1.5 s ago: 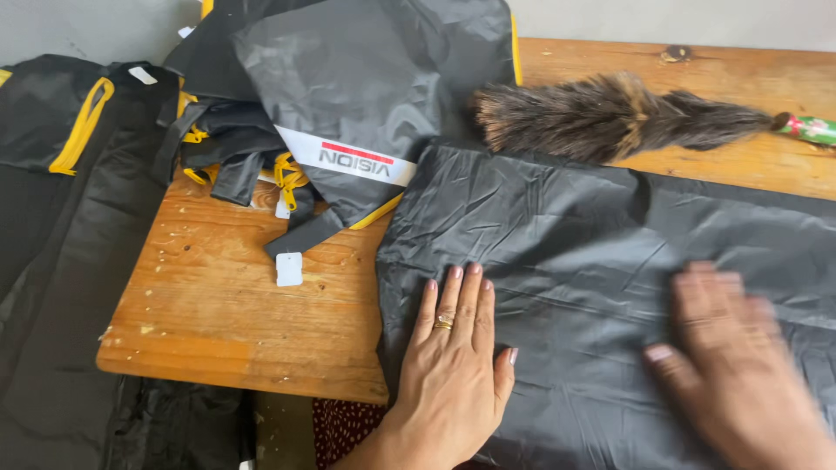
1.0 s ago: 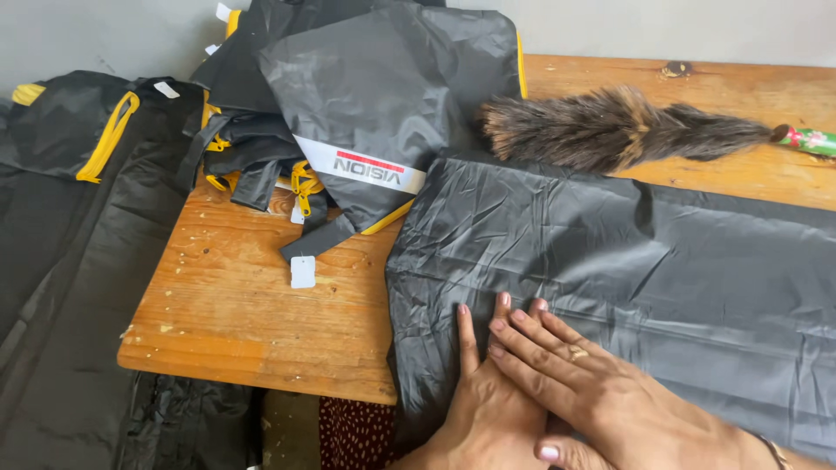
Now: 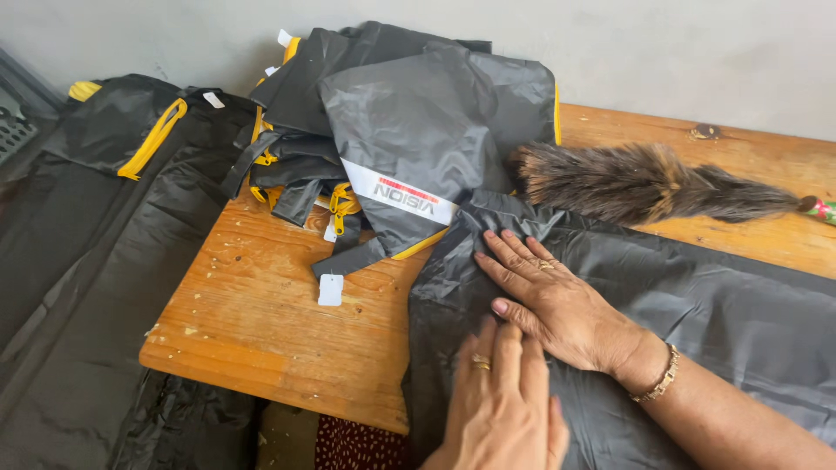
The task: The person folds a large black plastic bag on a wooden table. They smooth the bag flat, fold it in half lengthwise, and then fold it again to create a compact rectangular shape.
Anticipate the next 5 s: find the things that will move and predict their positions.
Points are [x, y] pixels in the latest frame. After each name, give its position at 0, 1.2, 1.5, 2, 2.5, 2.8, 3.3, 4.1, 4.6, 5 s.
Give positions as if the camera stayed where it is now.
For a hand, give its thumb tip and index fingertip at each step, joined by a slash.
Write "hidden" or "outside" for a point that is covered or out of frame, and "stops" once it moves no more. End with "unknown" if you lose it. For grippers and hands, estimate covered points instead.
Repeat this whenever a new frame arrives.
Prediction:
large black plastic bag: [640, 352] [677, 371] [676, 377] [697, 391] [713, 408] [674, 384] [673, 391] [740, 409] [738, 402] [709, 397]
left hand: [558, 408]/[530, 329] [512, 269]/[513, 222] [516, 266]/[511, 218] [512, 263]/[511, 220] [569, 349]/[572, 289] [545, 352]/[532, 289] [572, 393]/[571, 336] [566, 393]/[569, 337] [634, 460]/[629, 381] [628, 460]/[627, 381]
right hand: [498, 305]/[476, 256] [523, 286]/[520, 237] [649, 302]/[657, 247] [589, 308]/[586, 252] [593, 414]/[593, 329] [734, 424]/[770, 345] [620, 451]/[634, 370] [626, 455]/[660, 373] outside/[640, 394] [773, 436]/[820, 379]

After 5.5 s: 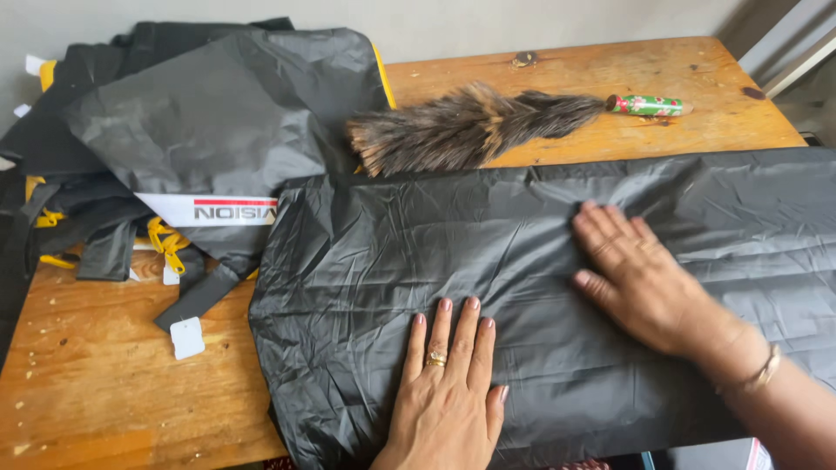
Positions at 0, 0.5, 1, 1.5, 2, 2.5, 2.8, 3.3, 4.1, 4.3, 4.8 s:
large black plastic bag: [568, 311] [573, 291] [551, 269] [533, 275] [565, 307] [585, 314] [584, 303] [552, 303] [503, 295] [500, 298] [531, 293]
left hand: [508, 392]/[491, 319] [509, 385]/[484, 317] [471, 335]/[480, 312] [503, 387]/[483, 341] [506, 385]/[485, 320] [500, 385]/[487, 313] [505, 382]/[490, 318] [500, 380]/[486, 315] [435, 356]/[393, 292] [459, 342]/[390, 274] [467, 368]/[431, 302]
right hand: [580, 282]/[576, 219] [479, 321]/[446, 265] [450, 336]/[408, 289] [398, 346]/[352, 309] [477, 328]/[447, 271] [488, 390]/[478, 307] [631, 287]/[642, 224] [564, 341]/[551, 268] [513, 349]/[501, 268] stops

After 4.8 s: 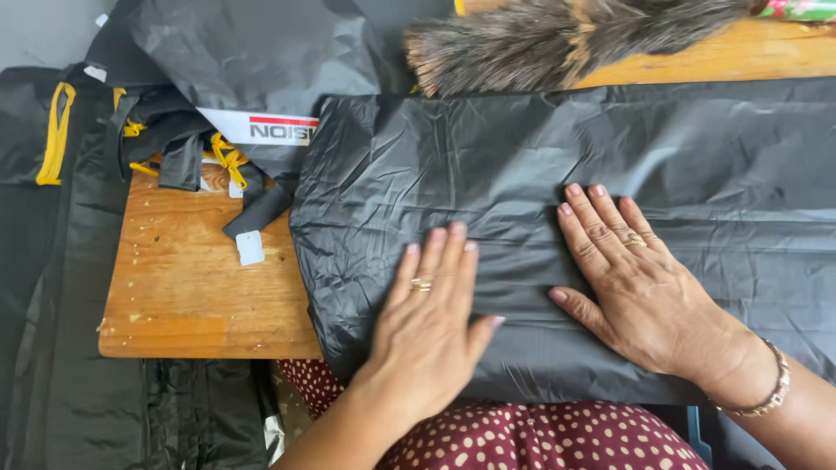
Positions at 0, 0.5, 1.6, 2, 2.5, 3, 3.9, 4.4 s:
large black plastic bag: [588, 243] [598, 247] [621, 250] [619, 245] [634, 238] [610, 231] [590, 230] [590, 229]
left hand: [503, 312]/[472, 240] [573, 264]/[534, 192] [508, 206]/[506, 146] [501, 207]/[473, 139] [498, 207]/[475, 135] [503, 207]/[475, 137] stops
right hand: [555, 297]/[559, 211] [556, 302]/[566, 213] [657, 154]/[707, 85] [511, 198]/[526, 125] [488, 295]/[503, 199] [518, 321]/[512, 238] [524, 262]/[526, 177] [525, 286]/[529, 191]

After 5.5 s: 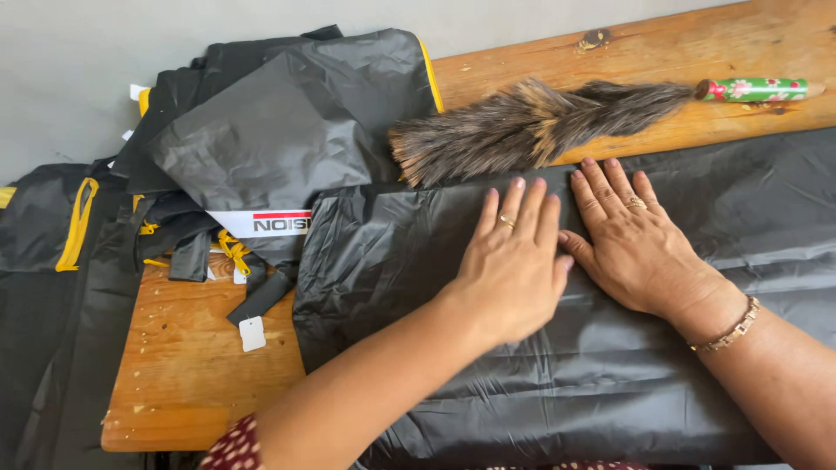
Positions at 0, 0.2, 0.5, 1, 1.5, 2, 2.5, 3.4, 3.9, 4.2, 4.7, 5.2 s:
large black plastic bag: [590, 313] [591, 314] [586, 315] [586, 316] [588, 319] [587, 320] [566, 338] [524, 359] [507, 339] [509, 347] [491, 349] [486, 342]
left hand: [571, 258]/[554, 195] [544, 246]/[512, 192] [462, 261]/[411, 213] [501, 256]/[454, 203] [526, 368]/[483, 294] [508, 366]/[475, 291] [479, 427]/[448, 348] [539, 420]/[503, 347] [547, 401]/[513, 326] [539, 410]/[509, 328] [536, 403]/[507, 323] [545, 406]/[507, 321]
right hand: [562, 240]/[576, 174] [559, 239]/[581, 172] [559, 239]/[579, 174] [560, 240]/[579, 173] [527, 339]/[531, 251] [653, 297]/[694, 222] [610, 364]/[632, 280] [556, 376]/[564, 306] [639, 339]/[679, 267] [520, 415]/[503, 325] [506, 402]/[487, 311] [517, 342]/[510, 260]

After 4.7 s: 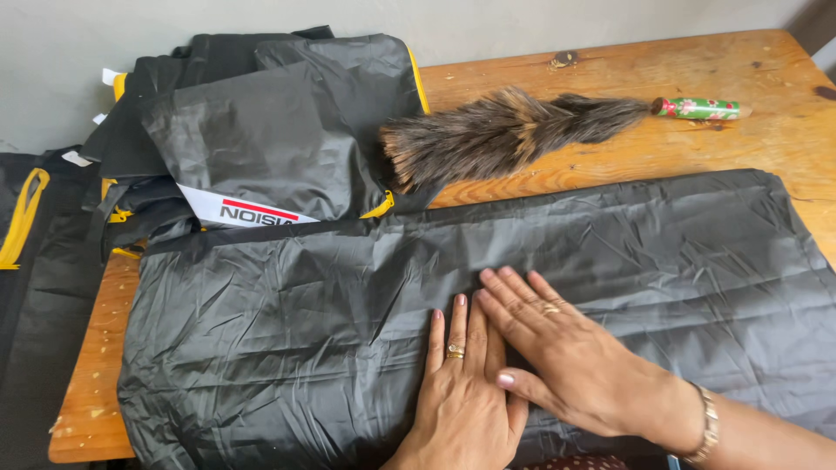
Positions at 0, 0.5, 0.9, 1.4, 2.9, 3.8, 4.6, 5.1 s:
large black plastic bag: [481, 333] [474, 328] [468, 326] [472, 326] [469, 317] [461, 320] [466, 322] [489, 316]
left hand: [522, 384]/[494, 308] [529, 390]/[494, 308] [529, 386]/[492, 308] [530, 385]/[491, 307] [465, 237]/[462, 227] [457, 250]/[468, 214] [503, 274]/[498, 222] [505, 280]/[502, 223]
right hand: [497, 381]/[477, 295] [506, 323]/[497, 249] [519, 244]/[517, 190] [491, 252]/[485, 194] [467, 286]/[467, 230] [562, 250]/[583, 194] [606, 277]/[645, 217] [574, 319]/[608, 247]

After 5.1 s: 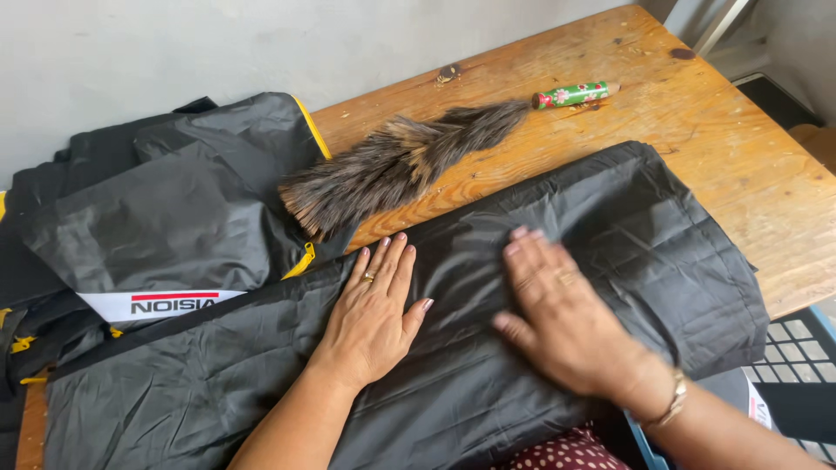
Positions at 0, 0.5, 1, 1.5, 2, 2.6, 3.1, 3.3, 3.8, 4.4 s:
large black plastic bag: [418, 342] [431, 347] [436, 333] [430, 335] [422, 332] [428, 343] [428, 349] [426, 342] [425, 343] [419, 344]
left hand: [427, 302]/[412, 248] [458, 354]/[436, 288] [471, 352]/[462, 290] [468, 352]/[457, 286] [466, 354]/[462, 287] [467, 362]/[460, 299] [500, 304]/[459, 253] [496, 309]/[462, 252] [495, 313]/[471, 250] [447, 288]/[433, 242]
right hand: [496, 323]/[508, 248] [477, 376]/[465, 307] [476, 346]/[467, 279] [453, 344]/[445, 273] [413, 362]/[408, 279] [500, 285]/[525, 220] [480, 329]/[473, 264] [488, 305]/[465, 247] [453, 303]/[435, 256] [450, 284]/[445, 242]

